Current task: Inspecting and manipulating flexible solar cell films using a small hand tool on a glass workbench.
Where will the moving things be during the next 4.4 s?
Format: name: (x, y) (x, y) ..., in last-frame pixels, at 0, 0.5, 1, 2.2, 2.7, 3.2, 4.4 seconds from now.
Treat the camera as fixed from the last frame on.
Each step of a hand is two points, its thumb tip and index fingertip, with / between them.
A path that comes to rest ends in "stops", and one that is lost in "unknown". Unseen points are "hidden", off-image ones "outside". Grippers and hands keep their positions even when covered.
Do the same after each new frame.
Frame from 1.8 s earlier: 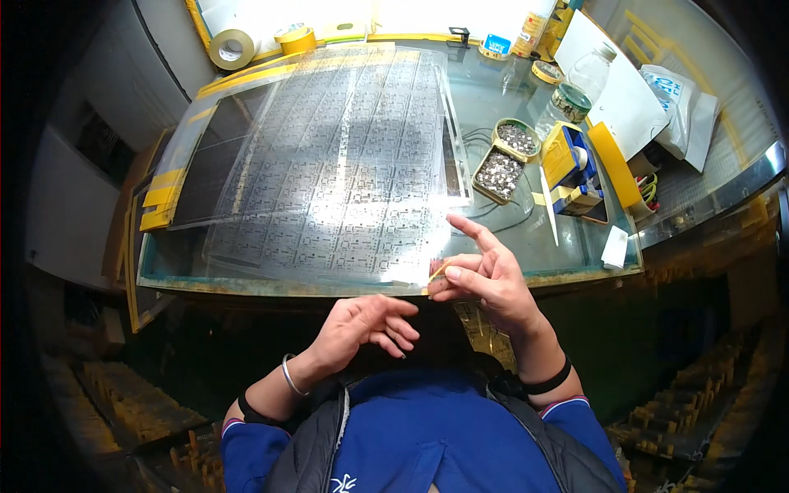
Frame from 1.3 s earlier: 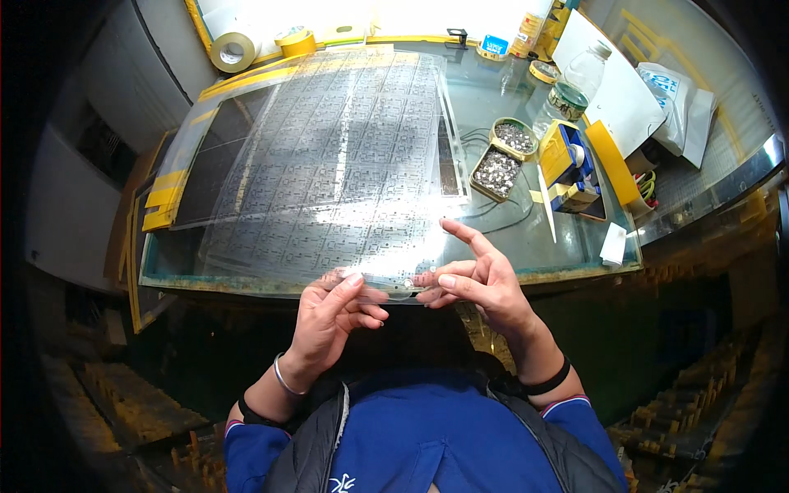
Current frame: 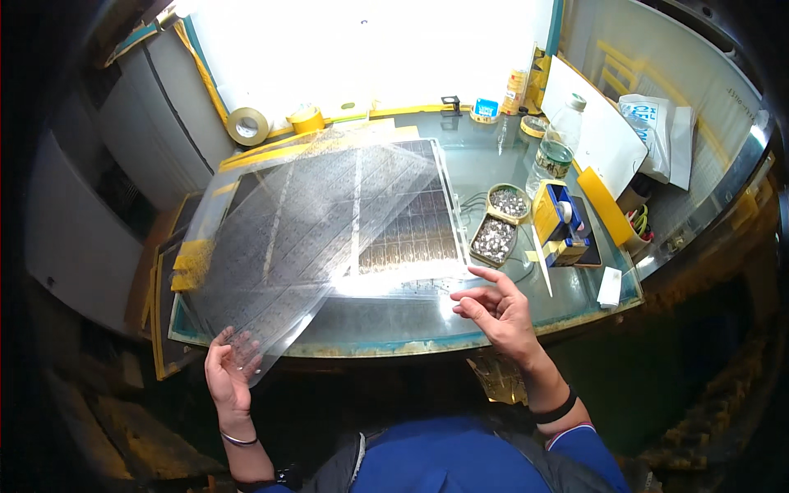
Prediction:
clear film with printed circuit pattern: (290, 234) (267, 231) (259, 222) hidden hidden hidden (314, 296)
left hand: (225, 344)/(228, 327) (208, 342)/(205, 330) (194, 348)/(191, 337) (211, 354)/(212, 357) (211, 352)/(215, 353) (187, 355)/(189, 352) (175, 297)/(183, 288)
right hand: (464, 302)/(468, 271) (471, 300)/(470, 283) (478, 292)/(477, 278) (504, 278)/(502, 273) (502, 279)/(499, 274) (497, 283)/(495, 277) (471, 283)/(459, 263)

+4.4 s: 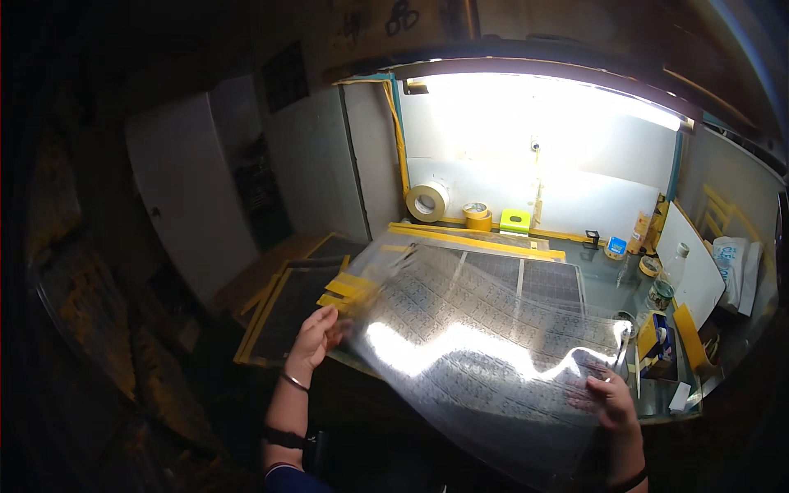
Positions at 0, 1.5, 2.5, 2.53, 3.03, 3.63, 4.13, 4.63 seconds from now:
clear film with printed circuit pattern: (475, 357) (320, 290) hidden hidden hidden hidden hidden hidden
clear film with printed circuit pattern: hidden hidden hidden hidden hidden (594, 342) (594, 342) (580, 355)
dark three-panel film sheet: (499, 281) (499, 281) (499, 281) (499, 281) (499, 281) (484, 301) (481, 306) (483, 315)
left hand: (333, 309)/(340, 305) (256, 355)/(259, 348) (302, 374)/(304, 374) (299, 376)/(300, 375) (411, 323)/(413, 311) (550, 357)/(546, 346) (528, 343)/(515, 351) (524, 366)/(536, 355)
right hand: (591, 377)/(584, 363) (586, 401)/(587, 396) (595, 400)/(595, 396) (593, 401)/(593, 396) (584, 391)/(596, 371) (588, 387)/(593, 373) (584, 389)/(585, 379) (576, 383)/(564, 386)

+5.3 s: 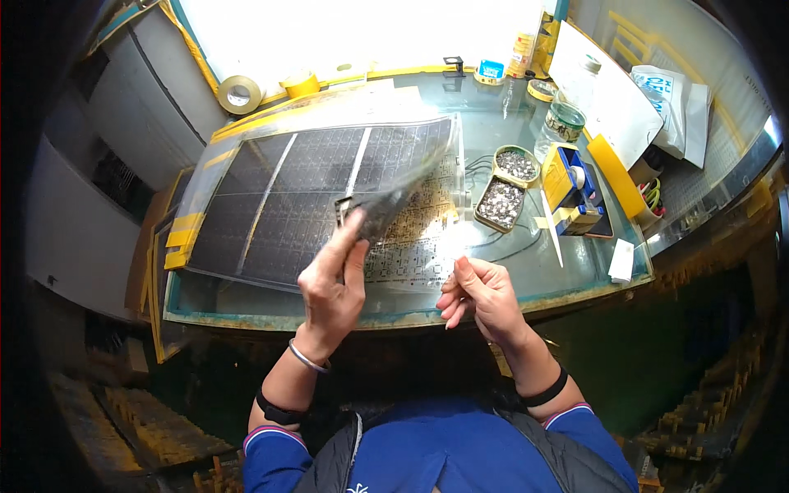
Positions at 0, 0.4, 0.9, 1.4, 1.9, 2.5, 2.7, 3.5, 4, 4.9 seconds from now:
clear film with printed circuit pattern: (401, 246) (411, 288) (374, 302) (393, 356) (258, 268) (134, 246) (72, 245) (333, 201) (333, 224) (334, 217)
dark three-panel film sheet: (314, 197) (317, 198) (311, 200) (317, 217) (333, 114) (459, 74) (363, 142) (327, 176) stops
white pen-shaped craft knife: (551, 228) (551, 228) (551, 228) (551, 228) (551, 228) (551, 228) (551, 228) (551, 228) (550, 223) (494, 280)
left hand: (360, 246)/(368, 224) (391, 298)/(402, 266) (345, 289)/(340, 293) (355, 326)/(352, 320) (342, 337)/(347, 321) (142, 335)/(143, 325) (116, 350)/(111, 335) (324, 282)/(328, 281) (373, 322)/(366, 298) (426, 331)/(426, 296)
right hand: (462, 256)/(444, 287) (465, 256)/(446, 284) (503, 246)/(473, 256) (414, 260)/(405, 260) (474, 192)/(459, 176) (553, 191)/(541, 182) (498, 216)/(488, 197) (500, 255)/(501, 229) (563, 255)/(569, 256) (471, 281)/(481, 276)

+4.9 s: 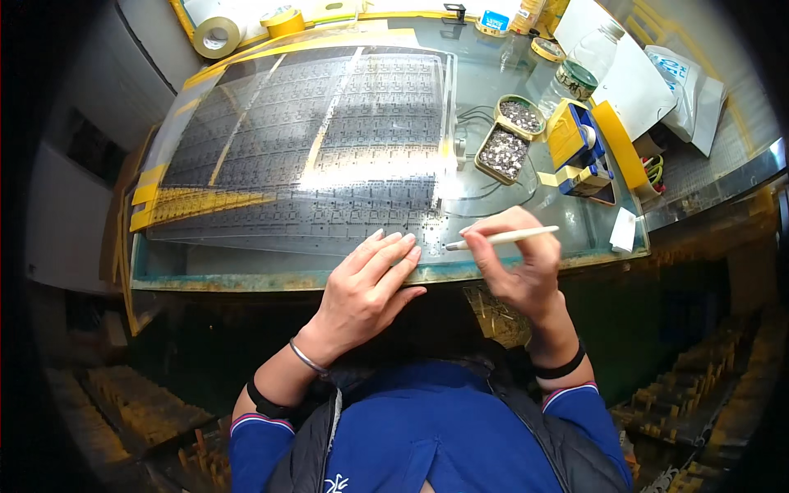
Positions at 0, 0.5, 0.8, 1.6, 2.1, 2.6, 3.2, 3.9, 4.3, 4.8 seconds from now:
white pen-shaped craft knife: (503, 237) (495, 298) (493, 301) (496, 316) (477, 270) (472, 269) (471, 266) (497, 282) (494, 286) (496, 279)
left hand: (417, 290)/(419, 251) (419, 290)/(424, 254) (419, 292)/(423, 254) (431, 289)/(423, 260) (427, 259)/(424, 247) (431, 253)/(429, 245) (429, 255)/(426, 243) (421, 247)/(420, 248) (421, 255)/(422, 250) (425, 259)/(430, 247)
right hand: (477, 237)/(489, 231) (457, 276)/(461, 265) (457, 279)/(462, 272) (455, 267)/(461, 265) (452, 245)/(451, 231) (447, 248)/(452, 241) (447, 246)/(453, 238) (440, 259)/(448, 239) (439, 258)/(450, 247) (445, 257)/(466, 242)

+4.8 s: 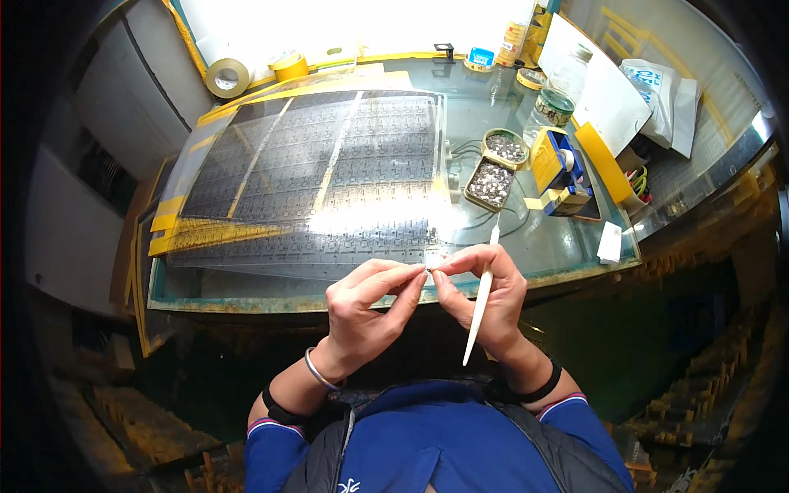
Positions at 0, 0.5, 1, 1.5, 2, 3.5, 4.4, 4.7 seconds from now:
white pen-shaped craft knife: (483, 293) (477, 300) (476, 301) (476, 301) (479, 304) (602, 308) (541, 216) (541, 216)
folded white tissue: (610, 242) (610, 242) (610, 242) (610, 242) (610, 242) (610, 242) (626, 249) (605, 229)
tiny taped metal pin: (428, 270) (428, 274) (428, 276) (429, 279) (429, 282) (412, 291) (400, 307) (403, 306)
left hand: (420, 279)/(423, 268) (422, 282)/(426, 268) (424, 286)/(428, 268) (425, 284)/(428, 274) (420, 282)/(430, 279) (393, 285)/(405, 288) (384, 303)/(396, 304) (387, 303)/(399, 304)
right hand: (437, 277)/(454, 262) (433, 282)/(450, 270) (435, 283)/(453, 274) (432, 285)/(460, 284) (432, 290)/(462, 288) (597, 285)/(603, 269) (618, 246)/(624, 239) (606, 250)/(614, 227)

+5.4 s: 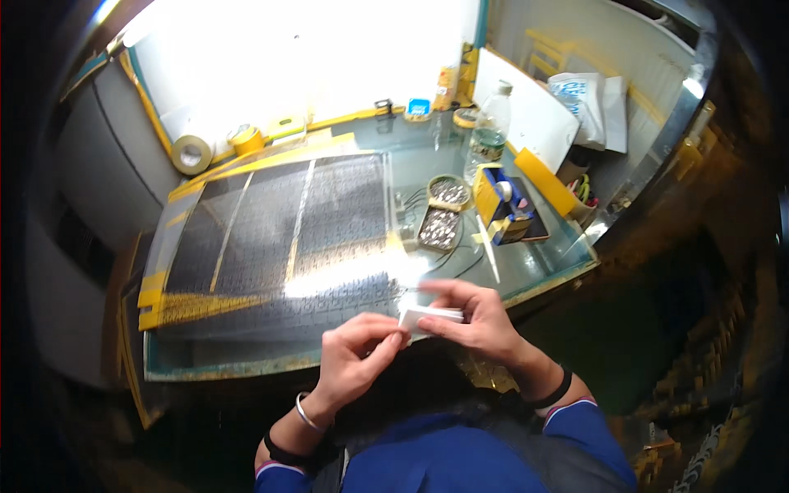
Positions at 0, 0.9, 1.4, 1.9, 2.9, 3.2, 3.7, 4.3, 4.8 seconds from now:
folded white tissue: (429, 318) hidden hidden hidden (424, 280) (398, 318) (417, 321) (409, 320) (422, 329)
clear plastic bottle with green label: (489, 131) (498, 128) (517, 133) (589, 59) (483, 135) stops
tiny taped metal pin: (404, 333) (362, 334) (381, 317) (373, 318) (402, 316) (392, 323) (404, 322) (400, 326) (410, 333)
left hand: (395, 336)/(405, 333) (353, 336)/(359, 330) (366, 320)/(377, 315) (363, 323)/(375, 315) (390, 315)/(401, 316) (390, 320)/(401, 323) (389, 324)/(409, 321) (388, 329)/(399, 330) (398, 335)/(411, 331)
right hand: (428, 315)/(418, 297) (518, 93)/(514, 84) (520, 101)/(528, 91) (615, 67)/(626, 59) (446, 287)/(431, 276) (417, 324)/(401, 312) (424, 316)/(420, 312) (420, 320)/(410, 312) (426, 327)/(418, 326)

